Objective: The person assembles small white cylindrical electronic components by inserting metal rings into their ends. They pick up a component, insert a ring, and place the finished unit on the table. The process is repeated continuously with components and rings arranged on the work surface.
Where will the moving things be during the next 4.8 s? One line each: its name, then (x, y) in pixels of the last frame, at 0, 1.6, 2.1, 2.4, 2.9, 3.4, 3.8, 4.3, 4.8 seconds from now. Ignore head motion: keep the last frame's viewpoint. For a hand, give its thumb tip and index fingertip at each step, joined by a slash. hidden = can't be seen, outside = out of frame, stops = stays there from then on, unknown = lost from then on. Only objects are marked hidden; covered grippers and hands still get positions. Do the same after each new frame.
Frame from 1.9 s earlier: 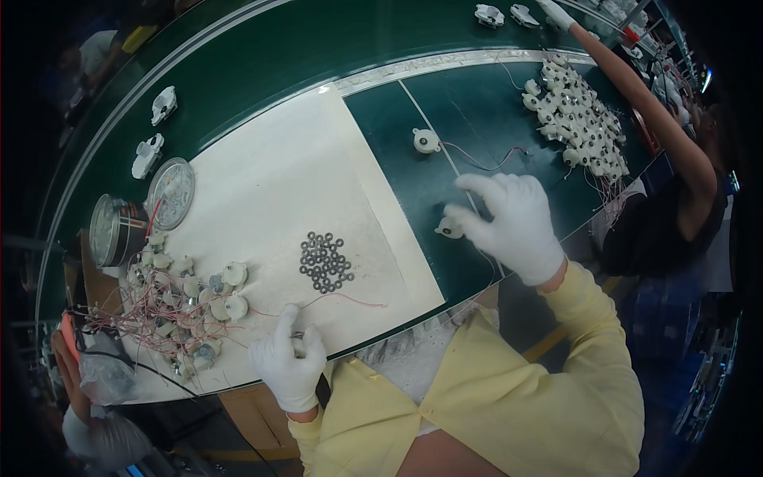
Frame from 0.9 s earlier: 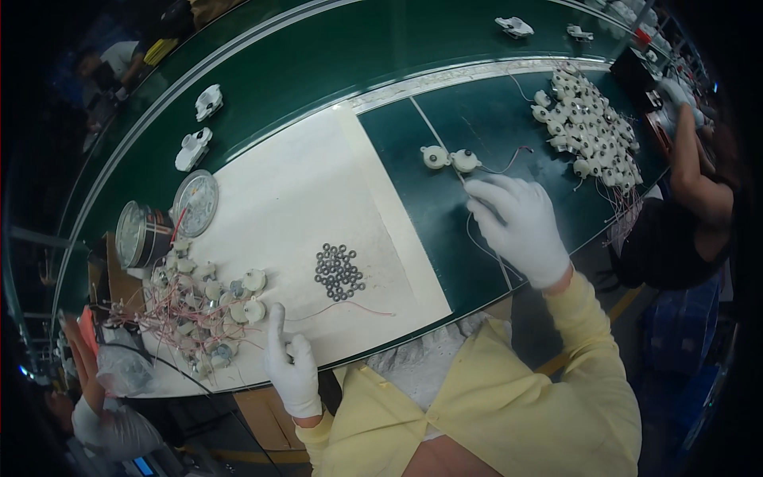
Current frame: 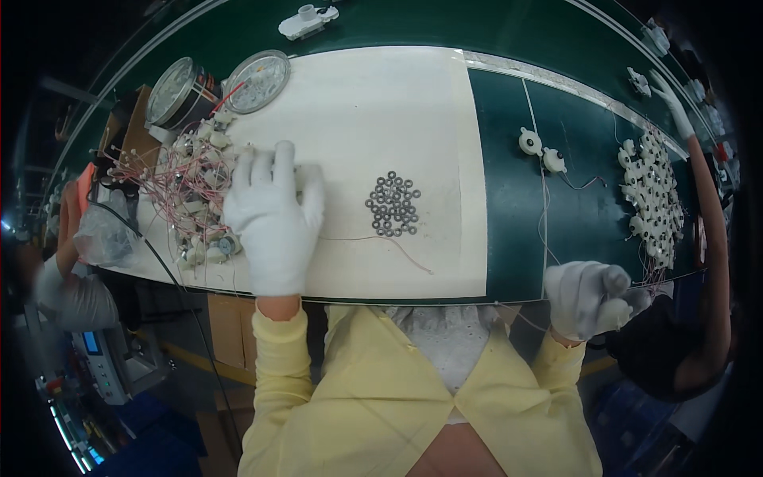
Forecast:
white cylindrical motor with wires: (613, 314) (444, 222) (449, 230) (503, 225) (503, 219) (541, 161) stops
white cylindrical motor with wires: (297, 179) hidden hidden hidden hidden hidden hidden hidden (556, 253)
left hand: (302, 170)/(287, 144) (372, 275)/(358, 273) (368, 275)/(361, 270) (362, 273)/(361, 266) (307, 304)/(321, 288) (316, 352)/(342, 289) (352, 308)/(357, 270) (482, 261)/(485, 241) (316, 215)/(300, 198)
right hand: (641, 315)/(604, 268) (427, 229)/(444, 214) (440, 235)/(444, 215) (517, 249)/(496, 237) (497, 227)/(501, 205) (560, 203)/(577, 174) (571, 206)/(586, 182) (506, 257)/(460, 230) (572, 208)/(548, 250)

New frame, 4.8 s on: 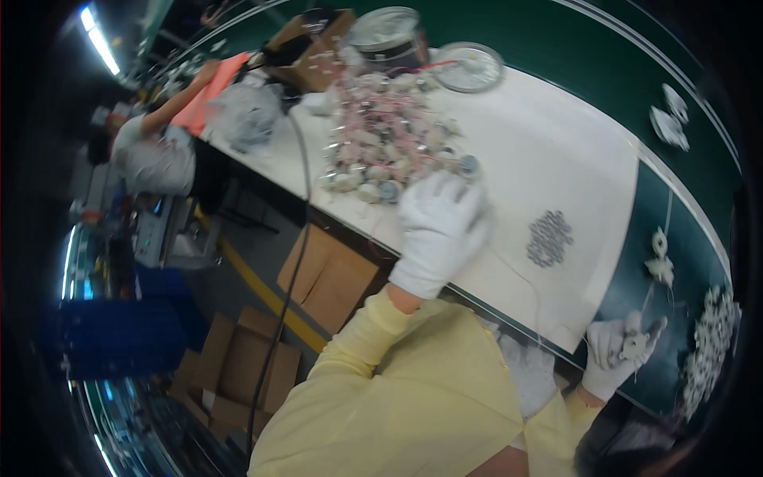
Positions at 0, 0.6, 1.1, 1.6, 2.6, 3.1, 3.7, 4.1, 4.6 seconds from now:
white cylindrical motor with wires: (633, 347) (631, 341) (623, 339) (618, 335) (617, 320) (618, 327) (603, 330) (599, 327) (609, 323)
white cylindrical motor with wires: (454, 187) (444, 179) (397, 207) (357, 218) hidden hidden hidden hidden hidden
left hand: (479, 212)/(478, 191) (508, 232)/(491, 208) (433, 205)/(404, 184) (308, 201)/(372, 176) (459, 213)/(451, 215) (461, 217)/(455, 227) (462, 220)/(455, 230) (461, 224)/(460, 224) (463, 226)/(463, 225)
right hand: (661, 316)/(631, 341) (653, 313)/(629, 335) (647, 314)/(622, 325) (641, 322)/(615, 313) (635, 320)/(616, 294) (634, 318)/(618, 294) (619, 330)/(605, 313) (617, 325)/(604, 306) (621, 328)/(614, 300)

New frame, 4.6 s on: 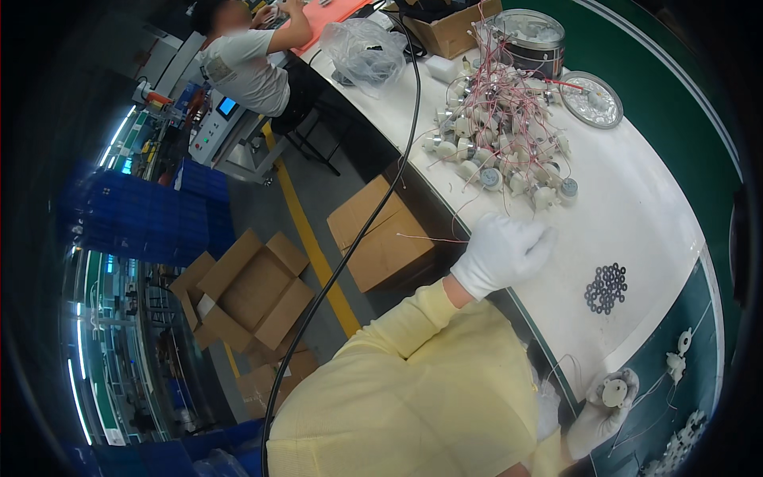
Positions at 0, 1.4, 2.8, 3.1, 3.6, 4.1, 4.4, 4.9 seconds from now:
white cylindrical motor with wires: (614, 392) (592, 394) (602, 357) (611, 333) (609, 326) (602, 352) (602, 348) (595, 352)
left hand: (540, 240)/(541, 239) (536, 237)/(531, 239) (535, 238)/(525, 241) (541, 247)/(533, 248) (541, 257)/(539, 255) (543, 256)/(538, 256) (540, 254)/(536, 253) (540, 247)/(536, 245)
right hand: (622, 402)/(627, 373) (617, 388)/(600, 369) (601, 358)/(609, 347) (608, 338)/(619, 326) (603, 336)/(616, 316) (595, 359)/(611, 350) (593, 350)/(608, 352) (591, 360)/(608, 361)

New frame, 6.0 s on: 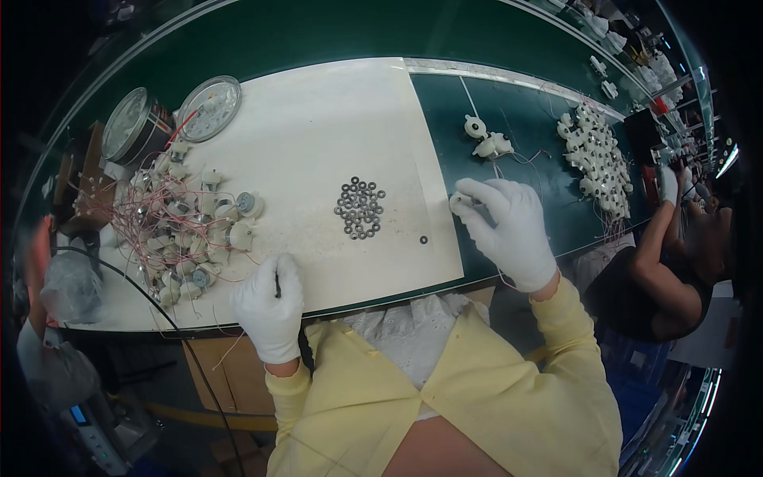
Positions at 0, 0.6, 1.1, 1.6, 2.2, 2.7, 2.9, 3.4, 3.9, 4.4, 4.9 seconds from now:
white cylindrical motor with wires: (475, 126) (475, 126) (475, 126) (475, 126) (475, 126) (469, 126) (470, 126) (488, 136) stops
white cylindrical motor with wires: (461, 204) hidden hidden hidden hidden hidden hidden (556, 157) (482, 225) (451, 209) (417, 188)
small dark metal ring: (423, 240) (423, 240) (410, 223) hidden hidden hidden hidden hidden hidden hidden hidden
left hand: (286, 259)/(282, 261) (280, 259)/(279, 263) (268, 255)/(270, 258) (259, 260)/(264, 263) (249, 265)/(259, 269) (248, 269)/(258, 274) (239, 269)/(251, 272) (249, 265)/(259, 269) (258, 260)/(266, 266) (288, 264)/(286, 266) (306, 265)/(299, 273)
right hand: (461, 206)/(466, 186) (447, 257)/(436, 247) (427, 227)/(417, 211) (491, 162)/(487, 142) (500, 186)/(504, 163) (472, 131)/(474, 118) (470, 137)/(474, 132) (553, 117)/(526, 147) (465, 239)/(479, 216) (451, 217)/(447, 198) (424, 189)/(408, 174)

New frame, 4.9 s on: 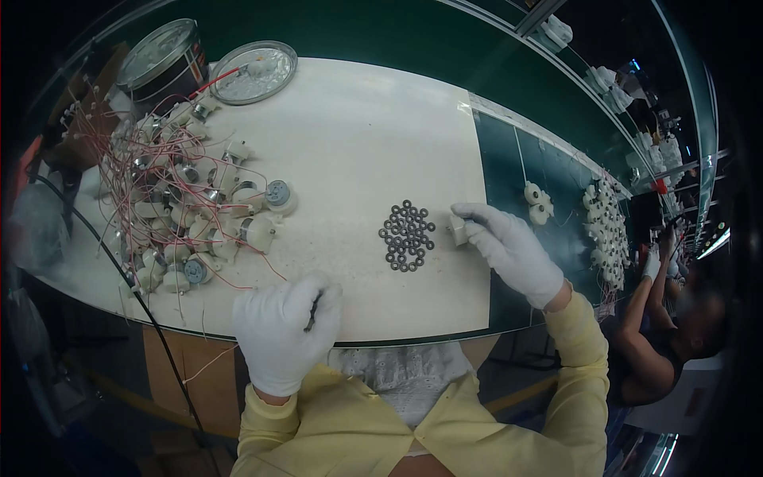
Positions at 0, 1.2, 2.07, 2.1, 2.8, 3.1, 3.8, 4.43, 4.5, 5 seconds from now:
white cylindrical motor with wires: (460, 229) (444, 231) (453, 233) (459, 231) (492, 232) (541, 246) (542, 223) hidden hidden hidden
left hand: (326, 286)/(317, 294) (333, 291)/(326, 291) (336, 286)/(320, 299) (336, 286)/(320, 299) (321, 287)/(317, 288) (312, 290)/(309, 286) (303, 287)/(301, 285) (306, 285)/(301, 291) (307, 284)/(302, 291) (320, 284)/(316, 283)
right hand: (468, 232)/(453, 212) (446, 235)/(454, 220) (447, 233)/(455, 229) (456, 228)/(461, 222) (479, 241)/(492, 215) (523, 250)/(538, 230) (545, 238)/(557, 218) (498, 193)/(501, 182) (495, 184)/(497, 175) (497, 151)/(509, 107)

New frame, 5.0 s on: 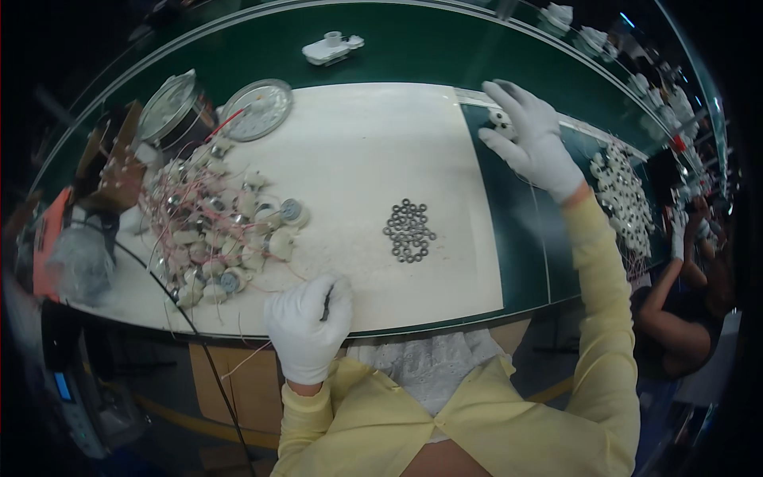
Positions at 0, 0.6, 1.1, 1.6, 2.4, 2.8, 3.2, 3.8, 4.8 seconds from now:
white cylindrical motor with wires: hidden (495, 261) (495, 237) (479, 235) (469, 222) (454, 227) (441, 232) (466, 249) (492, 223)
white cylindrical motor with wires: (294, 212) (294, 212) (295, 235) (295, 258) stops
left hand: (338, 283)/(334, 282) (370, 258)/(361, 211) (328, 244)/(322, 226) (353, 277)/(349, 255) (357, 271)/(350, 255) (358, 272)/(352, 254) (358, 275)/(354, 255) (358, 274)/(352, 254) (353, 279)/(351, 255)
right hand: (482, 137)/(484, 93) (479, 287)/(472, 248) (498, 242)/(496, 205) (474, 238)/(485, 223) (471, 225)/(461, 206) (462, 232)/(451, 215) (451, 234)/(440, 219) (478, 256)/(466, 245) (499, 209)/(503, 196)

